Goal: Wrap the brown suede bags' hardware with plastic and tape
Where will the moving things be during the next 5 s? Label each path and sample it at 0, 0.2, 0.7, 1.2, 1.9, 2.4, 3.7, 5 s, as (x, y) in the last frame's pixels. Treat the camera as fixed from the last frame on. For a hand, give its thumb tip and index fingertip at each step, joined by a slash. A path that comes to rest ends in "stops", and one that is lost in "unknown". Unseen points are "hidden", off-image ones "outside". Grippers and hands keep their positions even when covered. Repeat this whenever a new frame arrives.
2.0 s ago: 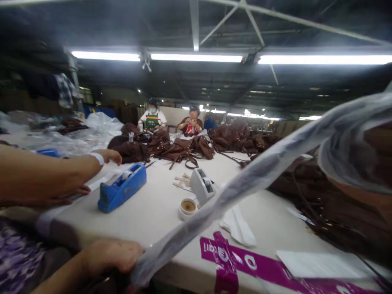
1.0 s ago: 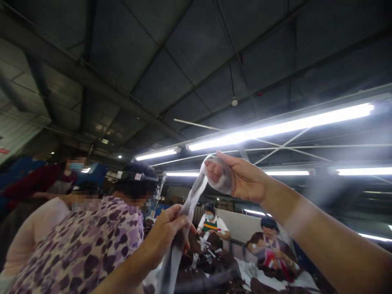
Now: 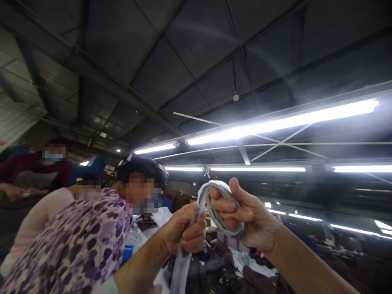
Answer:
plastic-wrapped bag strap: (214, 204) (218, 205) (219, 208) (226, 213) (226, 206) (252, 199) (248, 203) (254, 246)
left hand: (200, 204)/(201, 221) (211, 208)/(209, 215) (208, 211)/(209, 222) (225, 256)/(223, 256) (205, 292)/(212, 268) outside (246, 208)/(241, 217) (233, 228)/(221, 228)
right hand: (230, 177)/(216, 194) (222, 176)/(219, 188) (225, 182)/(220, 189) (230, 194)/(221, 187) (229, 183)/(229, 185) (256, 176)/(253, 176) (251, 180)/(231, 184) (261, 229)/(254, 255)

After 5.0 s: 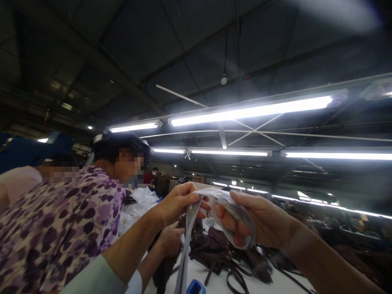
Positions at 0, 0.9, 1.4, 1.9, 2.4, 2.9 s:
plastic-wrapped bag strap: (220, 211) (219, 208) (217, 228) outside outside outside
left hand: (204, 197)/(194, 199) outside/(207, 293) outside outside outside outside
right hand: (228, 197)/(220, 218) (229, 186)/(223, 184) (209, 236)/(205, 234) outside outside unknown

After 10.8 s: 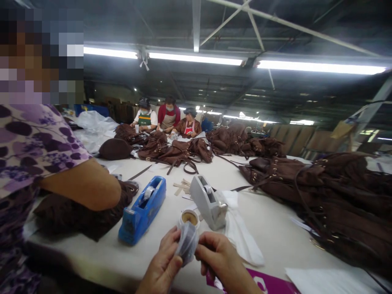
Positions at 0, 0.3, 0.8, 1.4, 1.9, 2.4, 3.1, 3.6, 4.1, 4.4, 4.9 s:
plastic-wrapped bag strap: (187, 243) (198, 249) (199, 240) (193, 229) (203, 241) (207, 249) (198, 250) (193, 250) (189, 250) (189, 245) (185, 252)
paper band strip: (206, 263) (189, 244) (188, 233) (201, 271) (213, 270) (206, 248) (197, 251) (193, 246) (190, 248) (187, 239) (186, 246)
left hand: (179, 254)/(186, 235) (197, 265)/(204, 254) (200, 254)/(207, 249) (194, 238)/(198, 233) (203, 250)/(204, 262) (204, 269)/(210, 277) (201, 271)/(205, 271) (191, 271)/(188, 277) (190, 254)/(191, 266) (194, 248)/(196, 256) (191, 259)/(189, 265)
right hand: (190, 246)/(192, 254) (196, 260)/(194, 263) (194, 242)/(203, 240) (209, 283)/(197, 281) (218, 266)/(210, 274) (211, 269)/(210, 277) (201, 256)/(200, 267) (199, 251)/(198, 260) (191, 242)/(192, 250) (187, 235)/(192, 244) (187, 248)/(192, 252)

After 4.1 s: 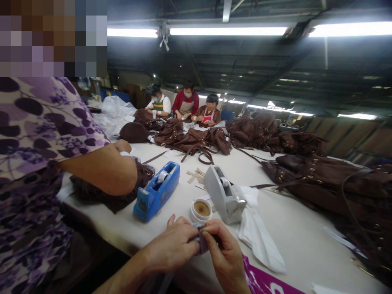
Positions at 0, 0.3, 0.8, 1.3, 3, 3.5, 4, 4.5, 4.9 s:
plastic-wrapped bag strap: (202, 239) (202, 235) (197, 241) (197, 245) (187, 243) (187, 234) (186, 226) (186, 220) (190, 220)
paper band strip: (202, 238) (200, 228) (198, 234) (198, 243) (187, 240) (187, 234) (186, 229) (185, 223) (189, 226)
piece of clear tape: hidden hidden hidden hidden hidden hidden (239, 190) (242, 218) (193, 231)
left hand: (202, 244)/(202, 255) (207, 239)/(208, 247) (204, 249)/(200, 253) (198, 256)/(197, 258) (192, 246)/(189, 250) unknown
right hand: (204, 232)/(204, 240) (201, 225)/(205, 234) (200, 237)/(205, 243) (198, 243)/(195, 241) (192, 277)/(186, 250) (233, 183)/(236, 188) (238, 185)/(241, 190) (239, 218)/(243, 228) (193, 232)/(201, 244)

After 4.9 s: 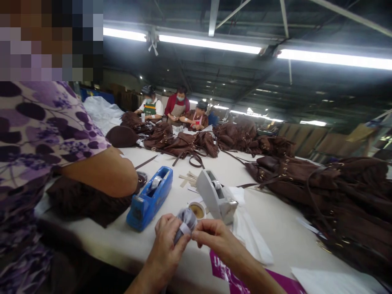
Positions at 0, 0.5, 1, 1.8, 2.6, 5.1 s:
plastic-wrapped bag strap: (186, 224) (182, 224) (184, 228) (193, 233) (198, 237) hidden
paper band strip: (185, 229) (183, 230) (184, 235) (189, 240) (198, 243) hidden
piece of clear tape: (190, 234) (184, 235) (186, 239) (191, 242) (198, 243) hidden
left hand: (188, 233)/(185, 235) (184, 234)/(182, 238) (181, 244)/(185, 242) (188, 235)/(190, 238) (195, 252)/(192, 215) unknown
right hand: (190, 235)/(198, 245) (185, 238)/(194, 248) (186, 241)/(193, 251) (194, 253)/(200, 242) (211, 270)/(200, 250) outside

